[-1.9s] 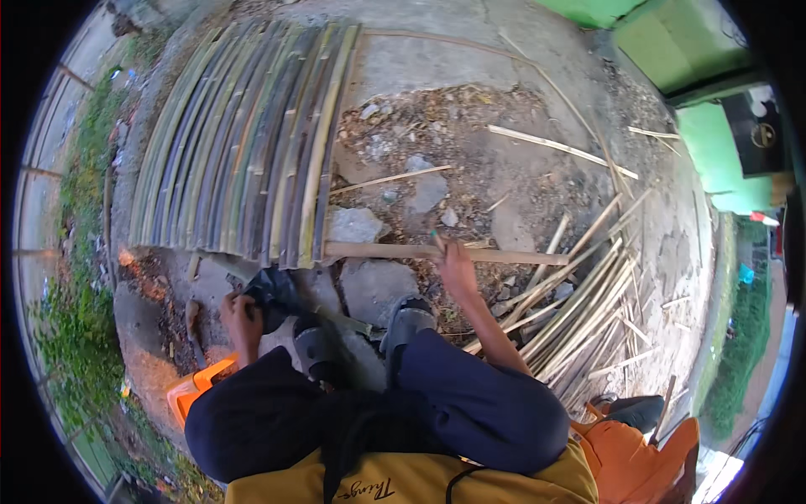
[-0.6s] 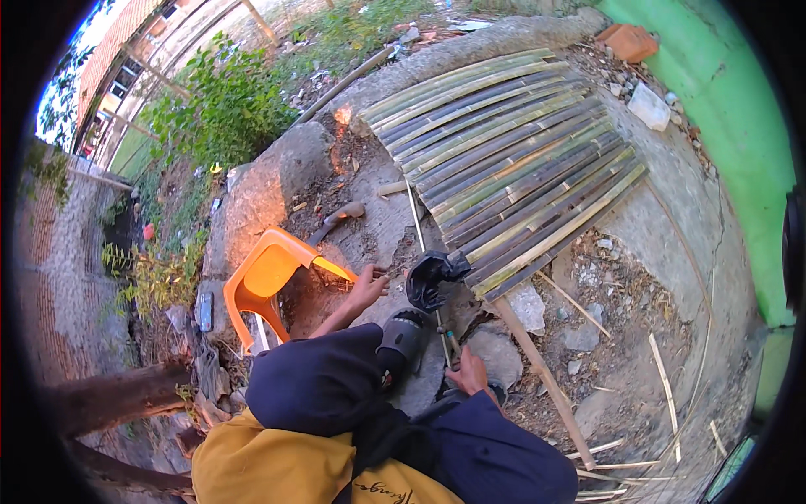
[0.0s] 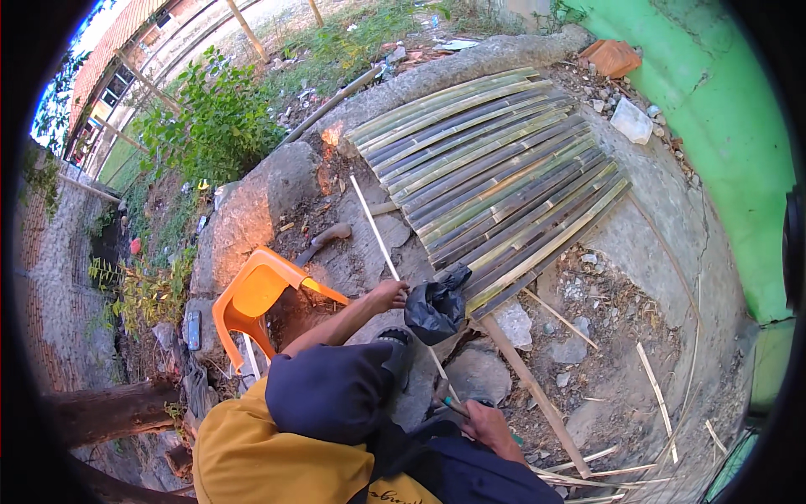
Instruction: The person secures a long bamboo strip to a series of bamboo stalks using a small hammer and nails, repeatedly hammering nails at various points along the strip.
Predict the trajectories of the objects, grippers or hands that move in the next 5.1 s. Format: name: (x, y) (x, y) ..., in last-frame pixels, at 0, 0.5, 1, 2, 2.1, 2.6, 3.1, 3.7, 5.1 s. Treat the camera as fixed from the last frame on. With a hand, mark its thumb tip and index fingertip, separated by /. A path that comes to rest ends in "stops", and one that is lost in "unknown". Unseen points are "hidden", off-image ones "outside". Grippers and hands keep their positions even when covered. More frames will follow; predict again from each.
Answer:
small teal-handled hammer: (463, 411) (510, 396) (522, 398) (506, 350) (509, 348) (556, 393) (557, 418) (578, 367) (578, 367)
long green bamboo strip: (401, 287) (415, 251) (591, 261) (572, 265) (567, 265) (578, 260) (578, 260) (578, 260) (569, 255)
left hand: (407, 278)/(409, 284) (417, 250)/(426, 236) (597, 262)/(605, 241) (437, 293)/(440, 284) (441, 294)/(446, 285) (508, 269)/(516, 270) (485, 263)/(496, 259) (420, 296)/(425, 289) (415, 309)/(422, 300)
right hand: (461, 421)/(468, 407) (477, 404)/(490, 394) (493, 373)/(509, 381) (497, 321)/(509, 327) (505, 321)/(514, 330) (553, 381)/(558, 381) (553, 409)/(564, 408) (546, 296)/(551, 296) (534, 286)/(545, 285)

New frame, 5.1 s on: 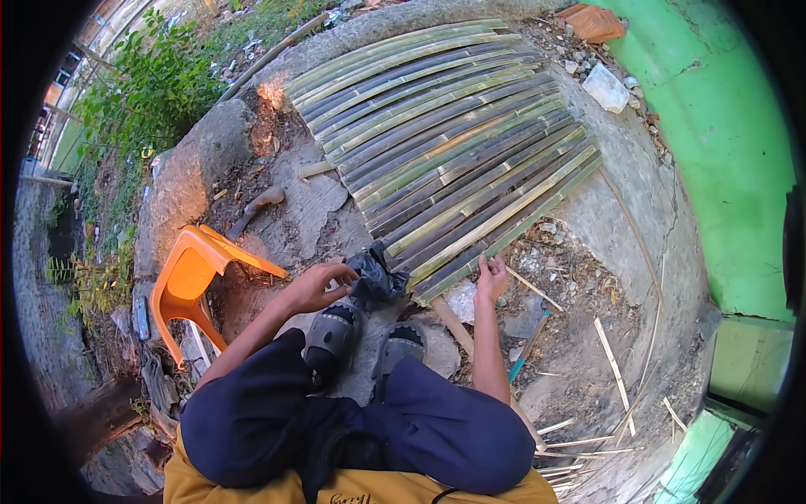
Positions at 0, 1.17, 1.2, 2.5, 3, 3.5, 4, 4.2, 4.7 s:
black plastic bag: (375, 277) (368, 282) (367, 283) (334, 246) (336, 249) (335, 258) (320, 249) (314, 256) (314, 256)
left hand: (348, 287)/(355, 275) (343, 310)/(354, 299) (340, 311)/(350, 301) (326, 302)/(317, 298) (311, 276)/(306, 244) (314, 287)/(314, 277) (321, 254)/(323, 248) (364, 263)/(362, 256) (413, 269)/(372, 260)
right hand: (482, 252)/(495, 251) (421, 276)/(417, 261) (406, 283)/(399, 267) (346, 261)/(341, 260) (345, 262)/(325, 239) (325, 255)/(325, 254) (373, 257)/(374, 249) (448, 292)/(446, 285) (454, 335)/(481, 311)

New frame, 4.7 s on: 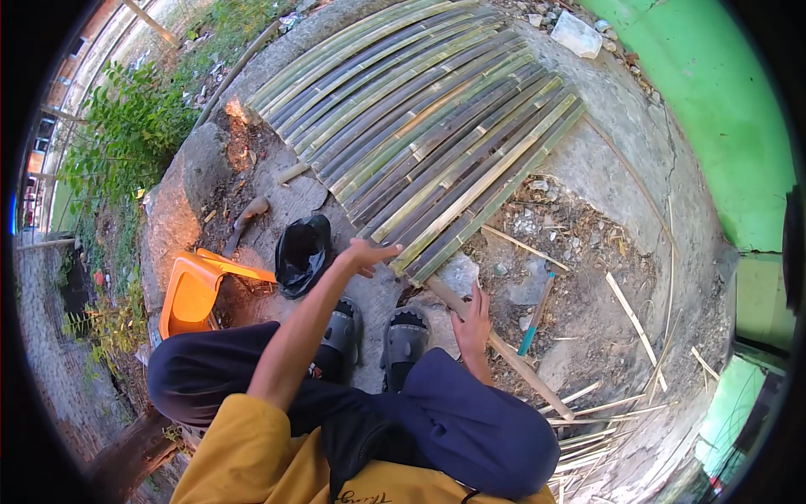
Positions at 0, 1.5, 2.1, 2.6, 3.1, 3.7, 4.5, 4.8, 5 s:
small teal-handled hammer: (538, 311) (538, 311) (538, 311) (538, 311) (538, 311) (538, 311) (549, 307) (568, 292) (573, 271)
long green bamboo strip: (511, 188) (511, 188) (520, 190) (519, 187) (521, 186) stops
left hand: (401, 249)/(362, 248) (405, 263)/(385, 243) (442, 285)/(440, 273) (444, 287)/(439, 274) (443, 282)/(441, 269) (447, 278)/(446, 268) (451, 279)/(444, 275) stops
right hand: (456, 311)/(478, 282) (481, 311)/(500, 285) (462, 271)/(462, 263) (454, 272)/(456, 266) (451, 276)/(455, 273) (455, 275)/(455, 272) (546, 296)/(557, 290) (569, 274)/(566, 274) (575, 252)/(569, 251)

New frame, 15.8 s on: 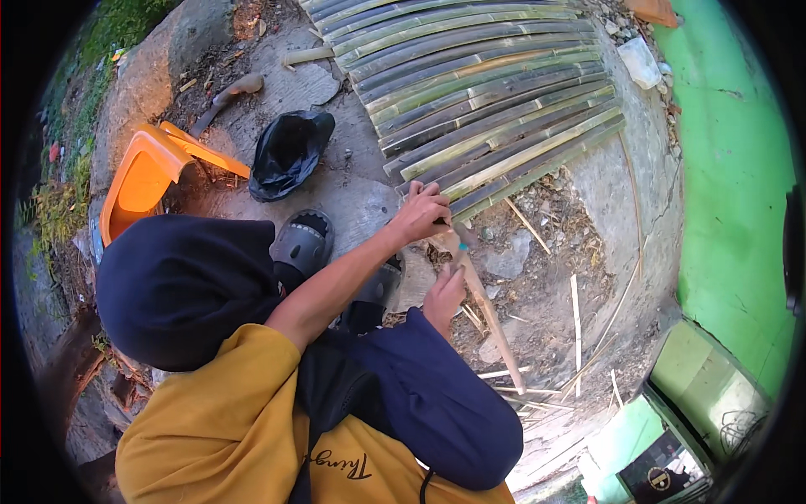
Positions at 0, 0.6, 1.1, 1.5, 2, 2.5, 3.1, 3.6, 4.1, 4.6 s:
small teal-handled hammer: (457, 262) (461, 261) (456, 249) (473, 271) (470, 262) (491, 265) (492, 223) (493, 225) (493, 228) (477, 257)
left hand: (450, 221)/(447, 215) (448, 225)/(445, 217) (449, 221)/(444, 212) (449, 222)/(446, 214) (450, 224)/(446, 218) (446, 225)/(446, 213) (426, 227)/(452, 191) (428, 224)/(458, 195) (429, 224)/(450, 188) (408, 204)/(397, 195)
right hand: (447, 259)/(458, 254) (449, 256)/(460, 255) (448, 255)/(458, 252) (451, 258)/(465, 254) (451, 258)/(460, 255) (486, 246)/(490, 246) (484, 195)/(496, 203) (484, 196)/(496, 205) (486, 198)/(495, 207) (475, 251)/(471, 250)

